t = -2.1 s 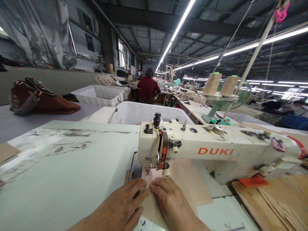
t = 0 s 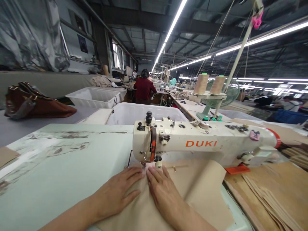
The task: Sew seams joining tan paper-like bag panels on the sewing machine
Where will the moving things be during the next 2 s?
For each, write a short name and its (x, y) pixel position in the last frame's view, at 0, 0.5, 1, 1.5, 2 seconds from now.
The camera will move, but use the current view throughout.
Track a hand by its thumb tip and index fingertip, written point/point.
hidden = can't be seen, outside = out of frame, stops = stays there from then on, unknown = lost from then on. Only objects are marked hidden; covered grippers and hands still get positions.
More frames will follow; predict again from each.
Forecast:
tan bag panel with sewn-in zipper: (171, 199) (180, 187) (176, 186) (175, 186) (175, 189)
left hand: (137, 191)/(146, 175) (135, 189)/(145, 172) (135, 185)/(146, 168) (135, 186)/(147, 170) (134, 185)/(147, 172)
right hand: (152, 183)/(144, 170) (147, 182)/(144, 168) (146, 178)/(145, 167) (148, 178)/(144, 168) (150, 178)/(146, 166)

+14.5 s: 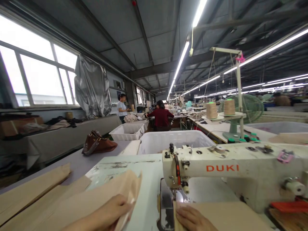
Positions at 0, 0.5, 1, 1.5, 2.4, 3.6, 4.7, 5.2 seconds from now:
tan panel with zipper edge: (219, 218) outside outside outside outside outside outside outside
large plain tan panel: (96, 205) (152, 223) outside outside outside outside outside outside
left hand: (137, 203)/(126, 221) (176, 219)/outside outside/(183, 214) (173, 203)/(172, 208) (193, 221)/(188, 220) (173, 208)/(174, 199) outside (184, 228)/outside
right hand: outside/(173, 216) outside/(175, 214) outside/(176, 218) outside/(176, 216) outside/(176, 219) outside/(176, 214) outside/(178, 224) outside/(176, 217)

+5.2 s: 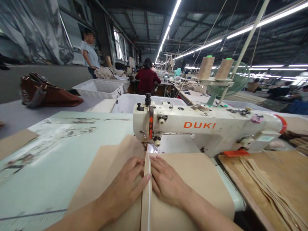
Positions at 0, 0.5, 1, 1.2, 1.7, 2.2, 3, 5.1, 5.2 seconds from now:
tan panel with zipper edge: (187, 186) (185, 190) (190, 186) (187, 186) (184, 184) (183, 181) (184, 177) (190, 188) (193, 194)
large plain tan panel: (111, 183) (103, 179) (112, 174) (107, 178) (101, 186) (102, 184) (107, 173) hidden (100, 209)
left hand: (148, 173)/(148, 175) (139, 185)/(139, 191) (141, 177)/(147, 164) (139, 169)/(145, 155) (139, 180)/(145, 162) stops
right hand: (149, 177)/(142, 164) (150, 178)/(145, 166) (150, 179)/(144, 169) (150, 177)/(143, 167) (149, 178)/(141, 168) (148, 178)/(141, 170) (151, 169)/(144, 160) outside outside

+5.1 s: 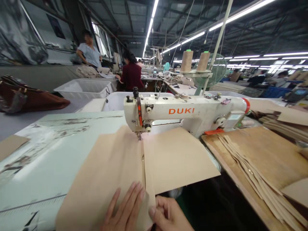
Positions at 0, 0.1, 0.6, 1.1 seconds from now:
large plain tan panel: hidden (105, 183) (96, 185) (85, 196)
right hand: (149, 210)/(149, 222) (153, 201)/(152, 223) (152, 163)/(146, 161) (150, 194)/(140, 191)

